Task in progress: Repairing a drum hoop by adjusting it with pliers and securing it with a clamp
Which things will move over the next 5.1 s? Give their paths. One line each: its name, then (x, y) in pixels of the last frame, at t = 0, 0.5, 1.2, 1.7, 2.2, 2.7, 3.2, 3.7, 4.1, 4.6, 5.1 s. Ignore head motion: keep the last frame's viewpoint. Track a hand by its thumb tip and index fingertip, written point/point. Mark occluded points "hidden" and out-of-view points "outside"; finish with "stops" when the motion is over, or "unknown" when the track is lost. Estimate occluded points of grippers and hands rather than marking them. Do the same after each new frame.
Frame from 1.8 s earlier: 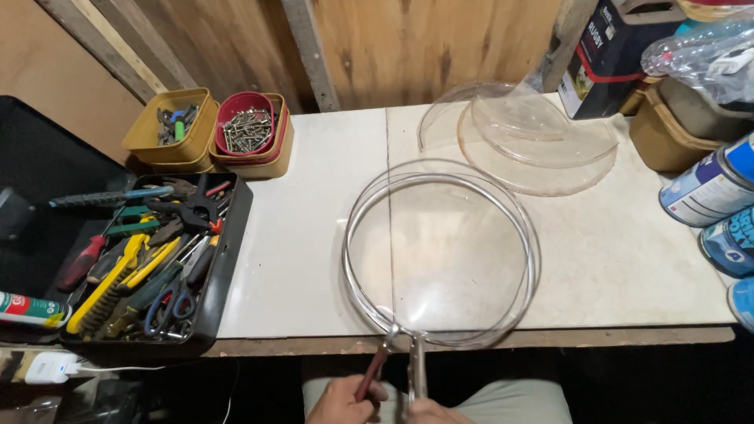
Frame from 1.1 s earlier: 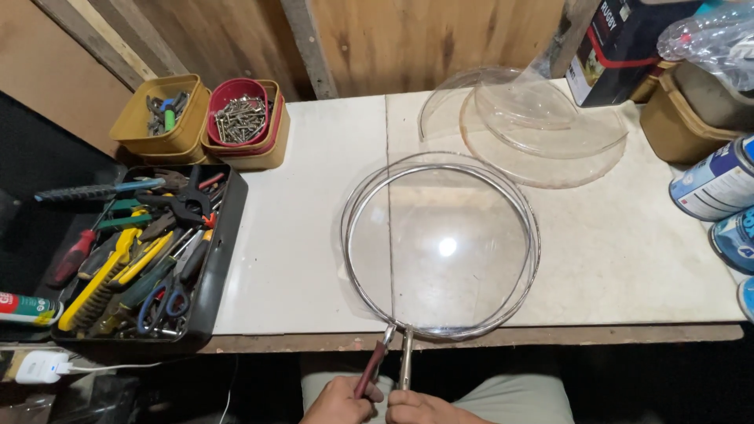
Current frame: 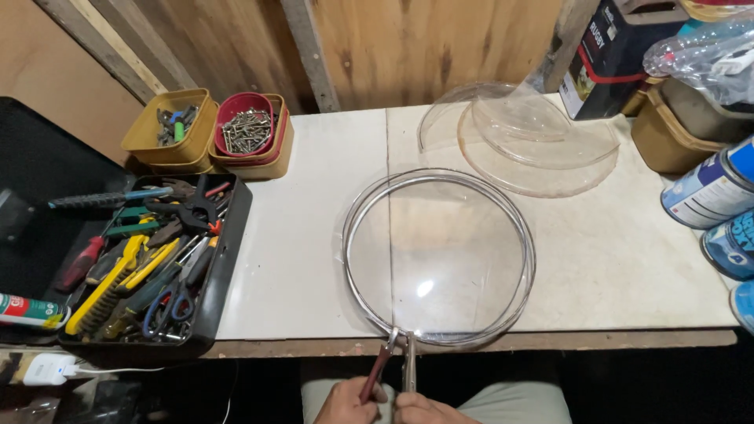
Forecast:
metal drum hoop with clear plastic head: (438, 257) (441, 265) (449, 265) (450, 258) (410, 237) (408, 210) (409, 228) stops
red-handled pliers: (378, 366) (382, 371) (388, 371) (362, 366) (295, 291) stops
silver locking pliers: (409, 369) (426, 379) (417, 373) (413, 366) (386, 339) (399, 316) (409, 353) (265, 290) (262, 297) stops
left hand: (366, 403)/(381, 398) (365, 401)/(380, 403) (375, 415)/(387, 413) (347, 412)/(360, 409) (309, 321)/(295, 305) (379, 321)/(402, 334) (394, 365)/(414, 372) (275, 317)/(263, 299) (325, 303)/(320, 288) (356, 307)/(353, 297) (373, 302)/(373, 291)
right hand: (408, 416)/outside (417, 416)/outside (416, 421)/outside (414, 415)/outside (376, 415)/(381, 408) (379, 397)/(387, 378) (279, 404)/(275, 390) (451, 322)/(447, 327) (433, 317)/(428, 330) (583, 372)/(566, 356) unknown

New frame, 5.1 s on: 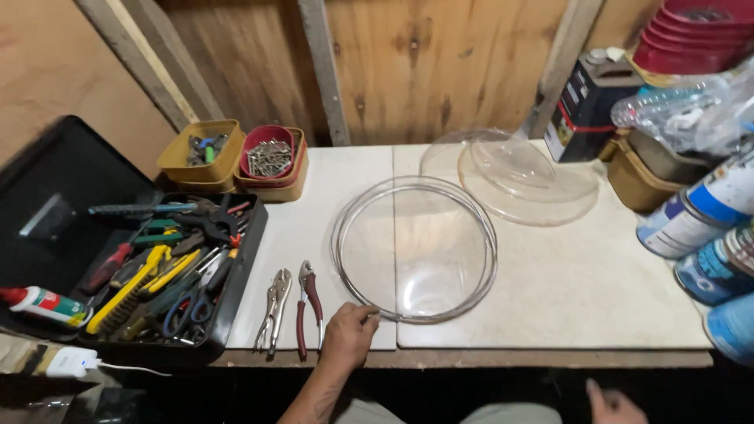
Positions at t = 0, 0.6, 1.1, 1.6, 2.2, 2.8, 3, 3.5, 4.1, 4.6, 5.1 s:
left hand: (376, 317)/(376, 308) (383, 312)/(382, 308) (387, 319)/(366, 308) (392, 327)/(357, 311) (399, 326)/(390, 313) (394, 313)/(389, 322) (398, 329)/(389, 321) (398, 320)/(396, 324) (401, 314)/(393, 322) stops

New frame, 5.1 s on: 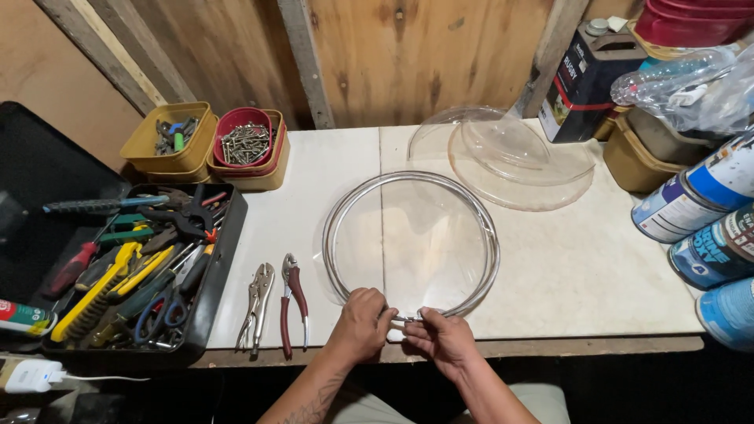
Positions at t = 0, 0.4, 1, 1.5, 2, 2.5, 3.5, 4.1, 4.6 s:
left hand: (393, 308)/(379, 317) (396, 312)/(376, 300) (397, 324)/(389, 311) (394, 315)/(383, 313) (393, 314)/(385, 313) (393, 320)/(384, 318) (385, 312)/(380, 319) (391, 314)/(383, 319) (391, 307)/(382, 316)

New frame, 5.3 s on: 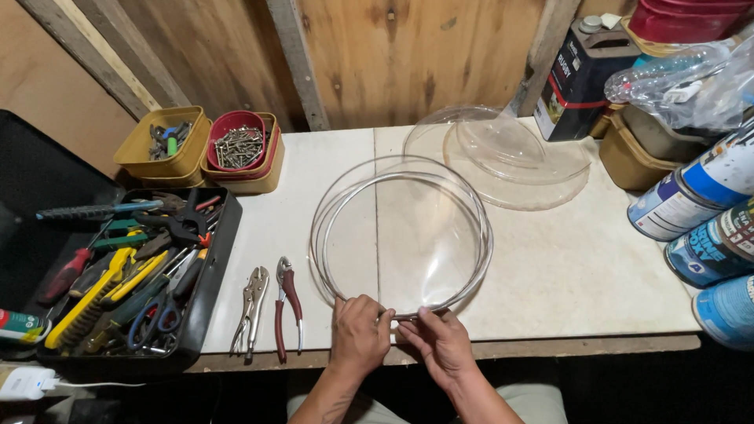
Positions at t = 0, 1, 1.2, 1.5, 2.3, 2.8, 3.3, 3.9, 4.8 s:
silver locking pliers: (251, 309) (251, 309) (251, 309) (253, 293) (250, 293) (353, 374) (358, 372) (314, 317) (301, 310)
left hand: (391, 312)/(383, 319) (395, 317)/(384, 319) (364, 306)/(356, 305) (276, 312)/(251, 297) (254, 316)/(240, 309) (372, 387)/(383, 388) (359, 402)/(382, 379) (334, 334)/(306, 301) (396, 323)/(378, 302)

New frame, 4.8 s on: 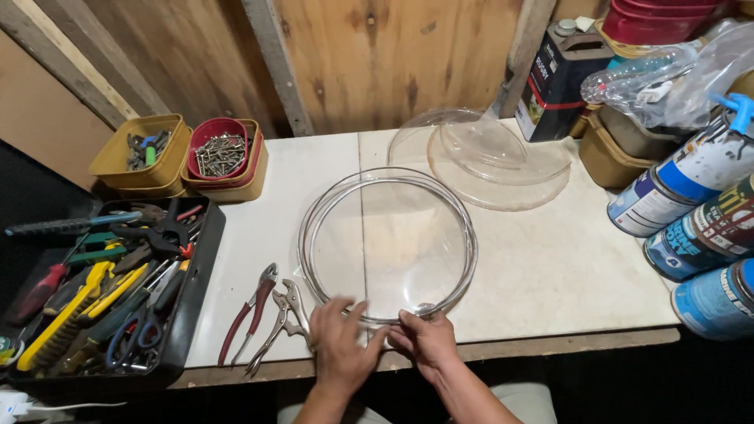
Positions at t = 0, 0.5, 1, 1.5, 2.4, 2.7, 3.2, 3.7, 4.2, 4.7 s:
left hand: (384, 330)/(366, 309) (363, 316)/(367, 320) (364, 318)/(365, 322) (362, 318)/(365, 322) (361, 319)/(356, 319) (361, 319)/(355, 321) (361, 319)/(364, 323) (348, 303)/(354, 308) (371, 310)/(360, 311) (383, 314)/(382, 325)
right hand: (402, 312)/(415, 313) (392, 322)/(397, 326) (492, 272)/(489, 265) (478, 256)/(465, 252) (466, 257)/(470, 272) (468, 266)/(467, 275) (473, 273)/(476, 284) (479, 277)/(477, 289) (435, 309)/(433, 316) (414, 324)/(415, 332)

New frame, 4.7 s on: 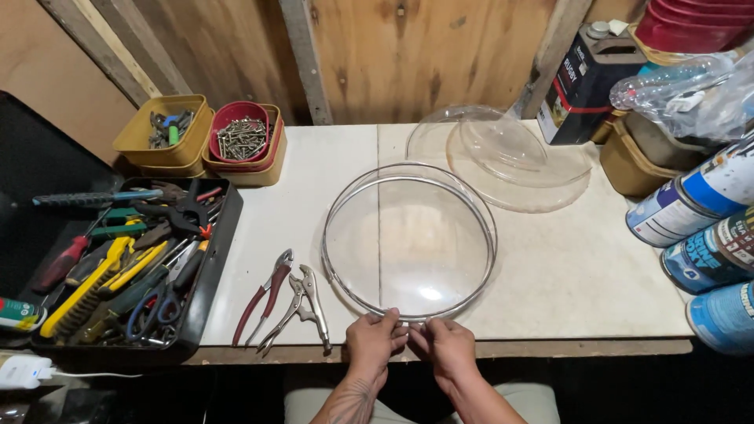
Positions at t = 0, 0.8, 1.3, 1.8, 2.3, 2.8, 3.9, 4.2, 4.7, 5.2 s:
metal drum hoop with clear plastic head: (410, 244) (412, 247) (421, 253) stops
black spring clamp with orange tips: (185, 216) (185, 216) (185, 216) (185, 216) (180, 208) (178, 198) (443, 385) (434, 384) (415, 383) (399, 369)
left hand: (395, 308)/(394, 319) (392, 310)/(391, 318) (394, 313)/(391, 320) (377, 315)/(370, 332) (164, 198)/(166, 191) (162, 214)/(150, 201) (424, 417)/(421, 402) unknown
right hand: (426, 320)/(427, 327) (426, 321)/(425, 331) (435, 318)/(437, 335) (436, 321)/(436, 336) (436, 321)/(438, 339) (434, 323)/(432, 341) stops

